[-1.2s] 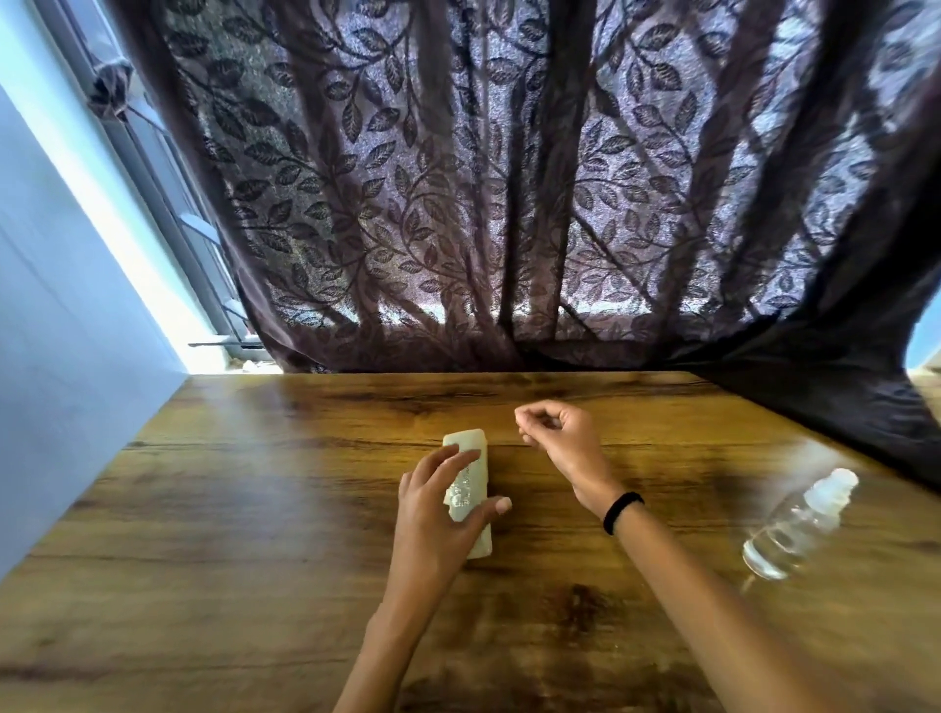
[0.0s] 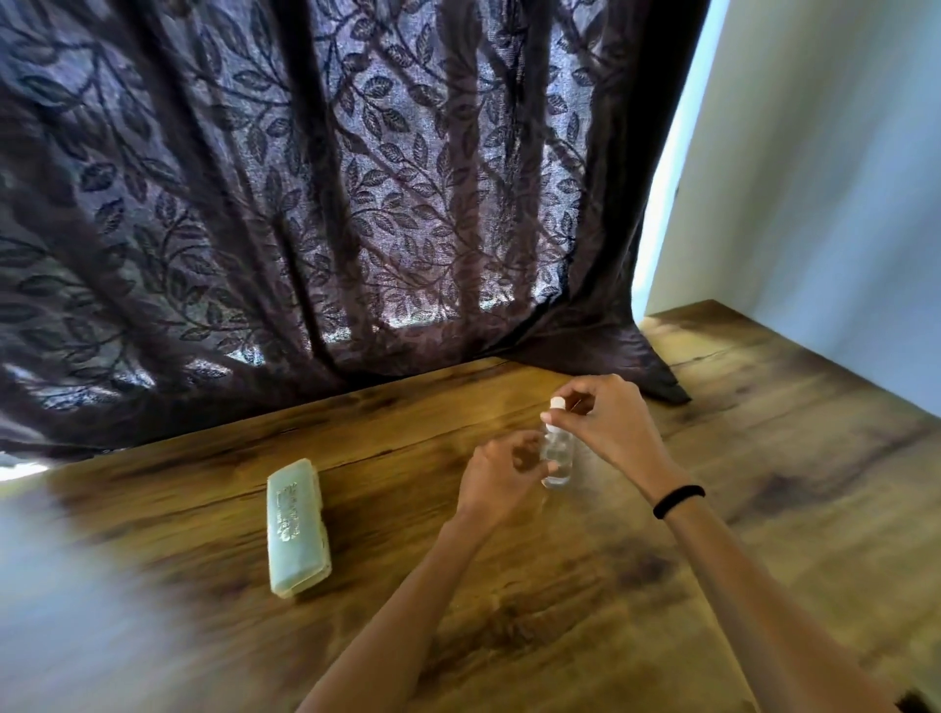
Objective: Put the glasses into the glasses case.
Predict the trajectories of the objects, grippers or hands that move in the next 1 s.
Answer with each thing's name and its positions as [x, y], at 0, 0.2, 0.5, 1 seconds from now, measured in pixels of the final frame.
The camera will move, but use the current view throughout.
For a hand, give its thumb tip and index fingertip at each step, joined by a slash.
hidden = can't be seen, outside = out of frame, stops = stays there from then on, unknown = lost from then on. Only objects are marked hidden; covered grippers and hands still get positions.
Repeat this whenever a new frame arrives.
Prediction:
small clear spray bottle with white top: [557, 445] [498, 430] [393, 407] [306, 409]
left hand: [560, 466]/[543, 432] [513, 448]/[496, 417] [400, 427]/[389, 405] [323, 424]/[305, 408]
right hand: [540, 414]/[551, 407] [482, 393]/[493, 386] [377, 373]/[387, 364] [287, 380]/[297, 370]

